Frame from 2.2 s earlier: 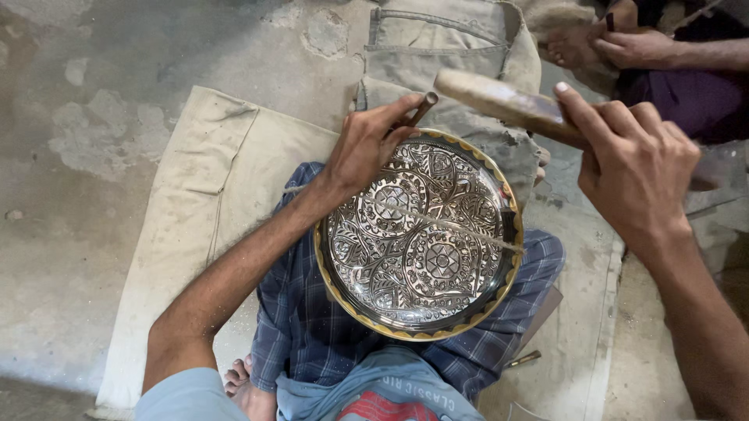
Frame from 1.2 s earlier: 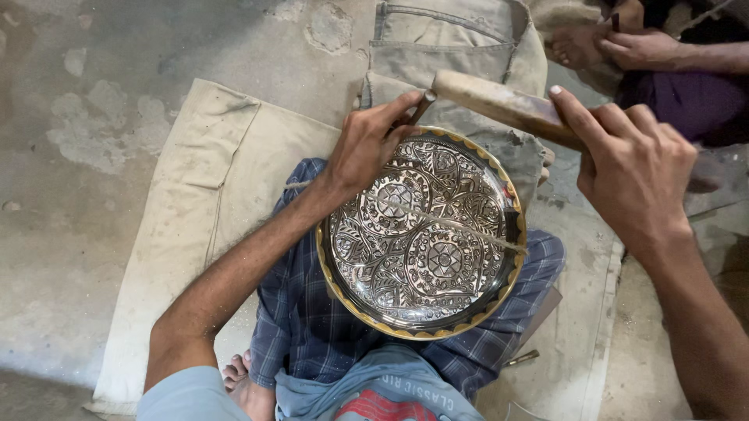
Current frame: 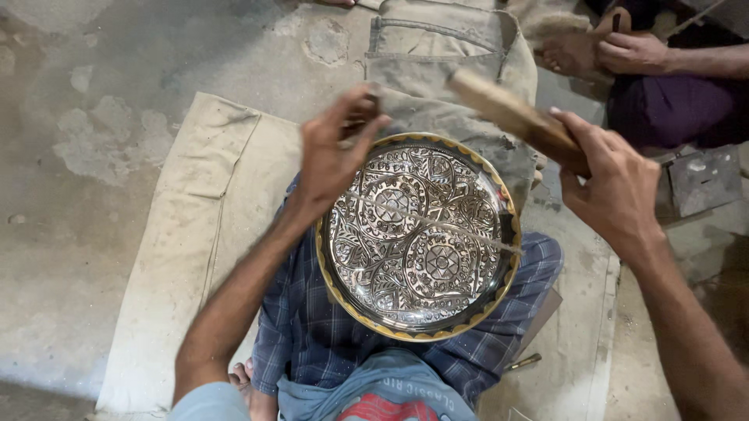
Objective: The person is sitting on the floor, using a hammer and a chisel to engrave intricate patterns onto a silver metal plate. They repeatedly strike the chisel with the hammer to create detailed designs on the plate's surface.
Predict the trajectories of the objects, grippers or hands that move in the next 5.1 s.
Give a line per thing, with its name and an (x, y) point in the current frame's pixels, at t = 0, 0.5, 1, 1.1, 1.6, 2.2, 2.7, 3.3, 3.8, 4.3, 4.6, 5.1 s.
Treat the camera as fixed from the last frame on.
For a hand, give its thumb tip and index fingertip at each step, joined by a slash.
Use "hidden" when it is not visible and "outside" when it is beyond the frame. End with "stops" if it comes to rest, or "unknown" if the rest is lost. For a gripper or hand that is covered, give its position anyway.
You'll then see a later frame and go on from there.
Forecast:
round engraved silver plate with gold rim: (418, 237) (420, 239) (423, 237) (425, 236) (434, 238) (430, 238) (429, 240) (425, 239) (430, 236) stops
small metal chisel: (364, 110) (300, 197) (304, 197) (315, 178) (316, 204) (304, 193) (301, 126) (518, 134) (521, 165) stops
wooden stick mallet: (536, 130) (526, 160) (531, 190) (530, 208) (551, 188) (538, 257) (556, 229) (583, 246) (611, 205) (639, 204) (632, 215) (630, 217)
left hand: (381, 119)/(379, 95) (323, 188)/(327, 183) (336, 193)/(327, 208) (345, 173)/(334, 189) (343, 201)/(334, 216) (340, 194)/(333, 198) (313, 129)/(314, 121) (515, 151)/(530, 117) (509, 176)/(541, 153) (510, 182)/(542, 161) stops
right hand: (570, 165)/(568, 117) (516, 201)/(527, 173) (522, 231)/(531, 188) (518, 250)/(523, 217) (533, 227)/(545, 195) (520, 312)/(523, 263) (530, 273)/(537, 241) (533, 254)/(551, 251) (576, 244)/(596, 231) (597, 252)/(639, 226) (621, 255)/(658, 224) (631, 250)/(671, 207)

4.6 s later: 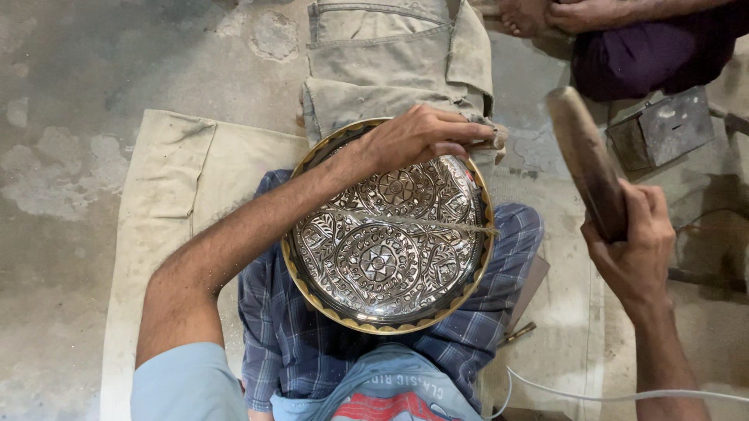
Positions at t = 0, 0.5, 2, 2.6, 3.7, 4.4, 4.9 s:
small metal chisel: (479, 143) (475, 144) (473, 141) (470, 138) (467, 140) stops
wooden stick mallet: (593, 173) (591, 176) (586, 158) (574, 157) (568, 159) (592, 150) (575, 153)
left hand: (465, 159)/(492, 135) (464, 156)/(489, 134) (461, 155)/(487, 129) (457, 153)/(479, 124) (455, 154)/(478, 123) (454, 152)/(476, 118) (452, 155)/(475, 126)
right hand: (587, 215)/(618, 179) (597, 209)/(626, 160) (590, 194)/(615, 145) (613, 187)/(609, 149) (611, 192)/(600, 151) (614, 178)/(633, 130) (623, 178)/(609, 144)

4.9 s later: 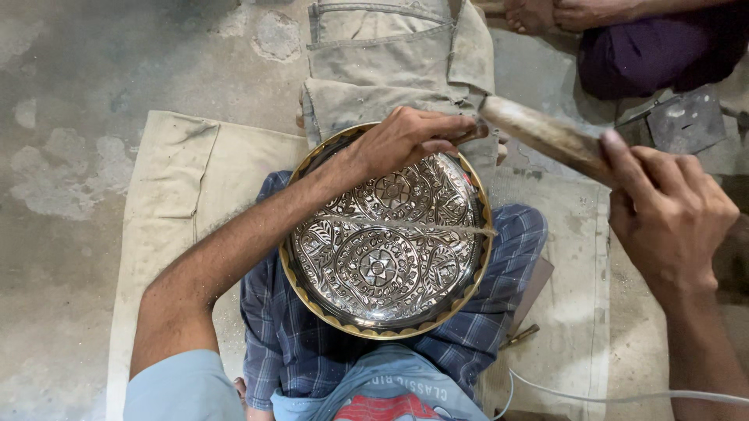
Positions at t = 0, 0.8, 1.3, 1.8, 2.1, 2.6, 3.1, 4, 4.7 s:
small metal chisel: (463, 138) (461, 133) (458, 130) (456, 128) (453, 131) (451, 130) (449, 129) stops
wooden stick mallet: (577, 150) (566, 148) (573, 140) (583, 126) (572, 129) (580, 114) (586, 114) (554, 131) (596, 113)
left hand: (453, 153)/(475, 124) (451, 148)/(472, 112) (449, 146)/(469, 114) (447, 142)/(464, 118) (444, 147)/(462, 124) (442, 143)/(462, 116) (442, 141)/(460, 114) (438, 139)/(451, 105) (435, 144)/(451, 114)
right hand: (626, 174)/(611, 140) (612, 182)/(598, 140) (597, 179)/(595, 133) (593, 177)/(613, 111) (591, 175)/(601, 115) (588, 166)/(615, 102) (594, 163)/(603, 106) (608, 157)/(588, 122) (600, 158)/(617, 107)

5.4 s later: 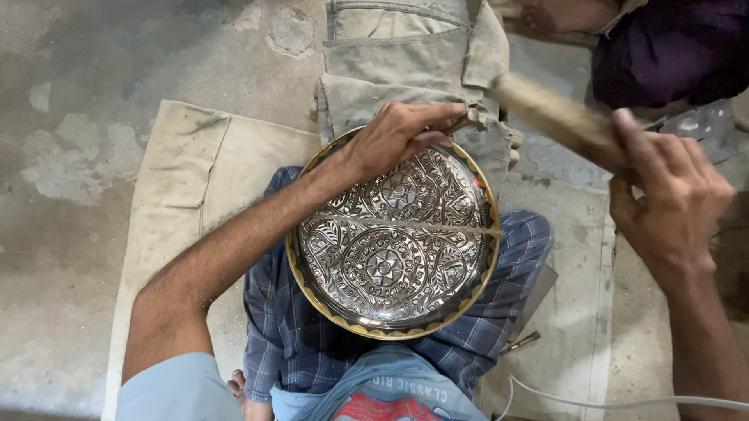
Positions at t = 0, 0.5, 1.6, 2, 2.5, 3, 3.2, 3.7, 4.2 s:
wooden stick mallet: (584, 131) (574, 133) (571, 127) (572, 132) (574, 128) (579, 128) (638, 99) (593, 117) (591, 115)
right hand: (628, 159)/(624, 119) (631, 155)/(609, 120) (604, 168)/(612, 115) (621, 158)/(615, 109) (617, 171)/(614, 112) (634, 163)/(625, 116) (625, 152)/(661, 113) (587, 176)/(626, 125) (600, 165)/(624, 103)

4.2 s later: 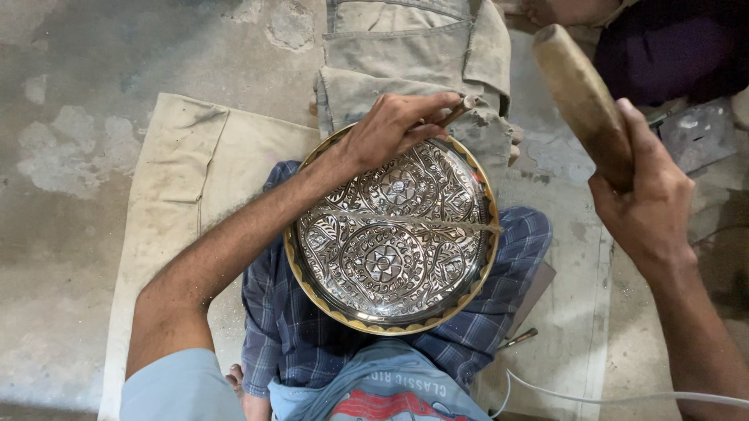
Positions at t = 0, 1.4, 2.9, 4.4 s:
small metal chisel: (452, 116) (447, 119) (444, 113) (436, 115)
wooden stick mallet: (594, 115) (557, 135) (592, 101) (546, 126)
right hand: (603, 165)/(629, 103) (601, 160)/(595, 122) (603, 135)/(625, 87) (596, 145)/(587, 110)

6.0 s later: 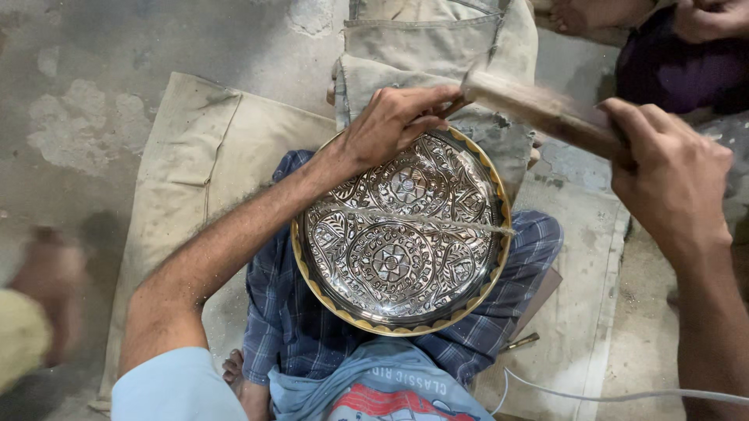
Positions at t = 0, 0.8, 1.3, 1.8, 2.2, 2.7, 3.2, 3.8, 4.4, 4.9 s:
small metal chisel: (451, 109) (447, 102) (443, 102) (440, 103) (441, 106) (441, 105) (442, 104) (436, 104) stops
wooden stick mallet: (564, 122) (564, 121) (622, 74) (607, 78) (566, 114) (581, 104) (597, 80) (556, 114) (554, 101) (554, 105)
left hand: (442, 124)/(459, 89) (442, 119)/(454, 89) (437, 120)/(449, 83) (435, 118)/(447, 88) (431, 121)/(448, 86) (430, 121)/(446, 86) (431, 121)/(447, 83) (427, 120)/(442, 85) stops
right hand: (622, 150)/(614, 111) (613, 149)/(608, 113) (604, 138)/(634, 90) (608, 127)/(635, 80) (622, 139)/(613, 102) (610, 140)/(617, 96) (602, 146)/(618, 102) (609, 140)/(600, 101) (615, 128)/(609, 92) (614, 131)/(604, 92)

